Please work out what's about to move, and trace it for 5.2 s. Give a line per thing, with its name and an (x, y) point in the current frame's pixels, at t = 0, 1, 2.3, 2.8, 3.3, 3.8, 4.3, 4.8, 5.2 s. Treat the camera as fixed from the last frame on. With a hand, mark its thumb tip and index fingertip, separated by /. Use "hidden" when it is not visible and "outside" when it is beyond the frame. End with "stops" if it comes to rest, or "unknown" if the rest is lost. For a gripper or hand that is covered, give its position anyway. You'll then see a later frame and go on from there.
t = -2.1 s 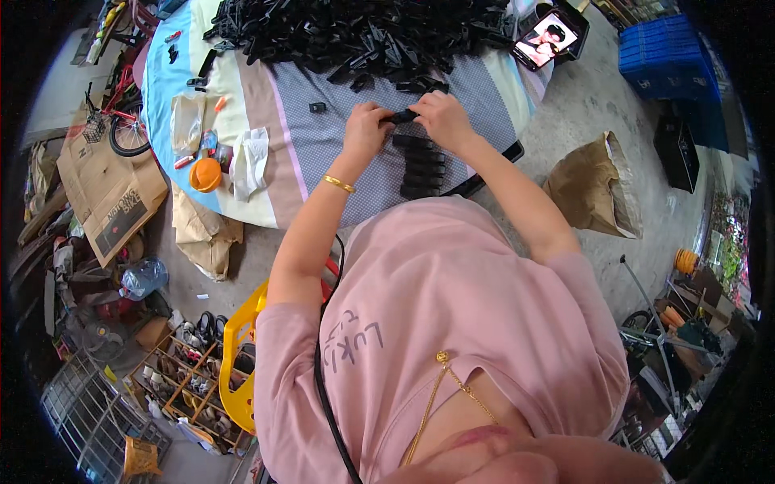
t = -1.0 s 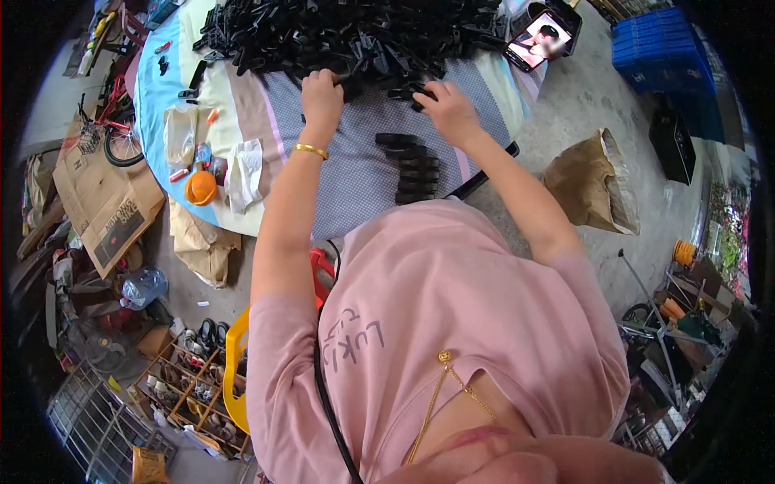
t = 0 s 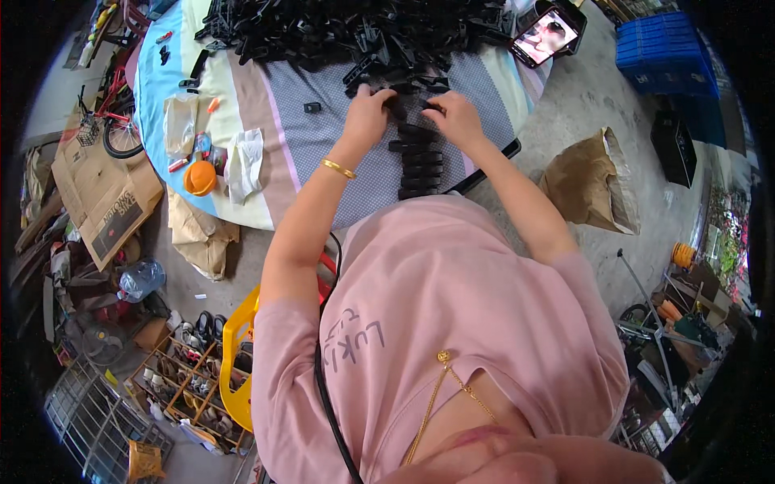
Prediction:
stack of black plastic clips: (420, 171) (420, 171) (420, 171) (420, 171) (420, 171) (448, 169) (479, 177) hidden hidden
black plastic clip: (397, 109) (400, 115) (430, 134) hidden hidden hidden hidden hidden hidden
left hand: (388, 109)/(391, 92) (386, 110)/(382, 101) (424, 123)/(422, 111) (426, 124)/(427, 114) (422, 127)/(422, 111) (431, 190)/(441, 133) (480, 174)/(495, 151) (339, 85)/(309, 78) (445, 103)/(418, 71)
right hand: (425, 115)/(429, 106) (411, 110)/(411, 100) (449, 117)/(448, 114) (458, 129)/(459, 118) (440, 128)/(439, 115) (447, 167)/(456, 134) (502, 158)/(504, 147) (435, 193)/(428, 179) (503, 150)/(503, 142)

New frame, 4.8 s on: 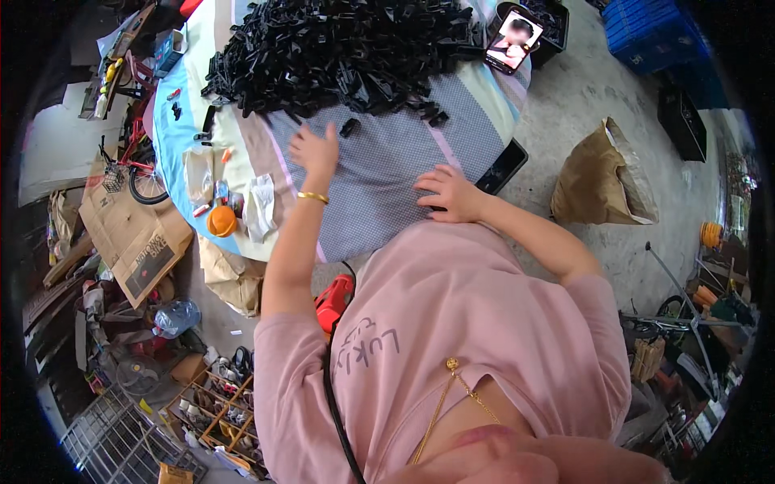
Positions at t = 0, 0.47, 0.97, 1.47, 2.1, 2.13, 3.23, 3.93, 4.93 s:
black plastic clip: hidden hidden hidden (344, 148) (374, 177) (374, 178) (391, 167) (383, 169) (387, 182)
small black plastic piece: hidden hidden hidden (446, 142) (440, 148) (441, 149) (430, 166) hidden hidden
left hand: (334, 127)/(305, 124) (428, 127)/(399, 102) (377, 111)/(362, 87) (358, 157)/(348, 143) (379, 176)/(374, 166) (379, 175)/(374, 164) (401, 182)/(398, 173) (396, 176)/(391, 166) (372, 165)/(372, 148)
right hand: (435, 215)/(426, 203) (496, 162)/(494, 154) (424, 134)/(420, 118) (439, 151)/(443, 132) (440, 147)/(444, 142) (442, 146)/(446, 140) (433, 174)/(429, 161) (421, 181)/(415, 170) (438, 162)/(430, 150)

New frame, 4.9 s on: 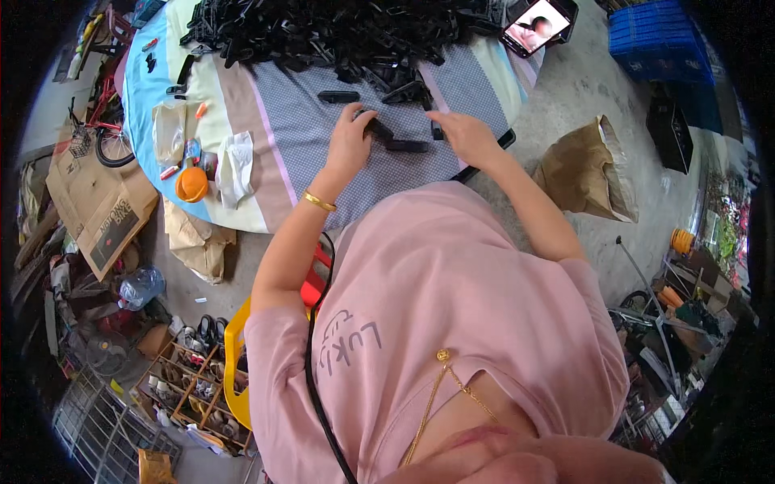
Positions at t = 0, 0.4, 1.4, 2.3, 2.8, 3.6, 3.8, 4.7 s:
black plastic clip: (378, 127) (401, 134) (422, 145) stops
black plastic clip: (339, 97) (339, 97) (345, 98) (387, 120) (404, 121) (408, 122) (404, 121) (412, 136)
left hand: (367, 129)/(369, 111) (394, 141)/(389, 128) (344, 106)/(340, 88) (379, 117)/(389, 100) (395, 128)/(396, 118) (392, 132)/(394, 123) (393, 130)/(396, 121) (383, 117)/(385, 113)
right hand: (440, 134)/(432, 121) (429, 129)/(426, 115) (406, 108)/(400, 93) (442, 107)/(448, 88) (430, 144)/(428, 130) (429, 129)/(422, 116) (415, 129)/(410, 119) (437, 124)/(436, 105)

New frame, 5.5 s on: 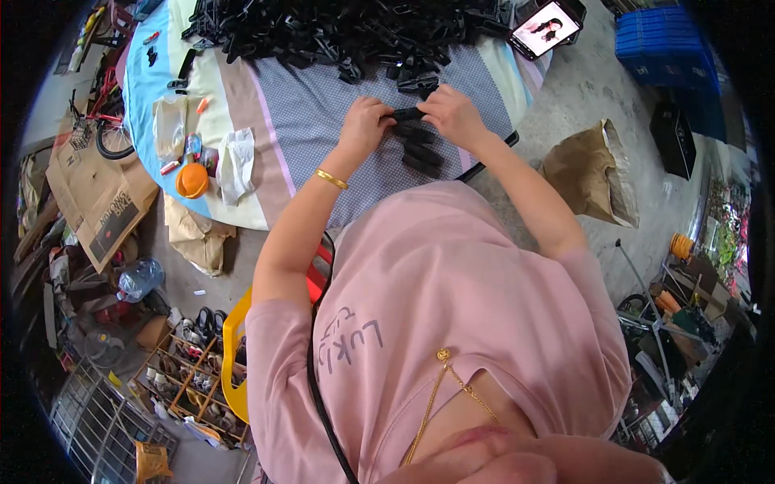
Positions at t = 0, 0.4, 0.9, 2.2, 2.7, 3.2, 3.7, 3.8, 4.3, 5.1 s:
black plastic clip: hidden hidden (415, 82) (414, 112) (408, 111) (408, 104) (406, 112) (394, 124) hidden hidden
black plastic clip: hidden hidden hidden hidden hidden hidden (381, 75) (385, 84) (404, 101) (426, 110)
left hand: (392, 121)/(391, 112) (397, 130)/(396, 120) (407, 94)/(408, 80) (400, 117)/(399, 107) (396, 110)/(400, 100) (382, 72)/(394, 57) (387, 81)/(378, 61) (383, 88)/(375, 73) (393, 112)/(391, 97) (410, 115)/(411, 105)
right hand: (423, 119)/(417, 107) (423, 128)/(420, 118) (433, 100)/(435, 82) (432, 118)/(428, 107) (422, 110)/(414, 101) (431, 77)/(424, 61) (416, 116)/(412, 96) (412, 131)/(407, 113) (419, 105)/(424, 93) (438, 118)/(438, 108)

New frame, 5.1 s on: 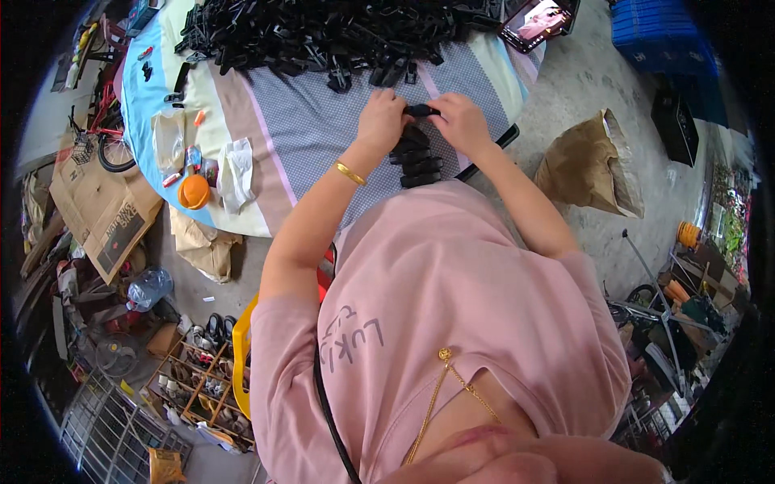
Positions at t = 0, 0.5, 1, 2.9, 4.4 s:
black plastic clip: hidden hidden (388, 74) (406, 115) (409, 117)
black plastic clip: hidden hidden hidden (401, 76) (409, 95)
left hand: (404, 116)/(404, 106) (400, 119)/(400, 110) (392, 83)/(384, 78) (398, 119)/(397, 111) (394, 103)/(394, 93)
right hand: (432, 118)/(431, 107) (427, 119)/(422, 109) (413, 81)/(419, 72) (420, 115)/(418, 106) (431, 101)/(427, 88)

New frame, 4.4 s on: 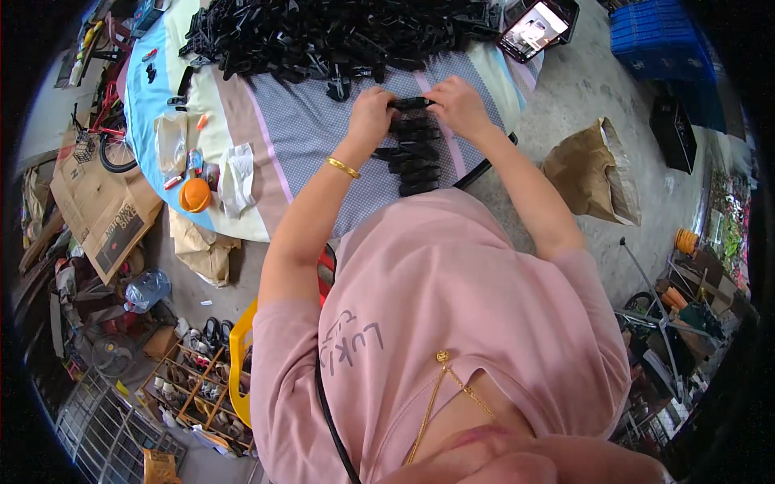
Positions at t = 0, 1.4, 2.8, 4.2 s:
black plastic clip: (411, 103) (412, 131) hidden hidden
black plastic clip: hidden (376, 105) (395, 116) (429, 123)
small black plastic piece: hidden (384, 90) (384, 90) (435, 98)
left hand: (395, 110)/(395, 101) (374, 129)/(371, 118) (384, 124)/(385, 114) (318, 74)/(322, 65)
right hand: (432, 109)/(428, 96) (389, 77)/(386, 64) (410, 124)/(407, 115) (424, 106)/(431, 93)

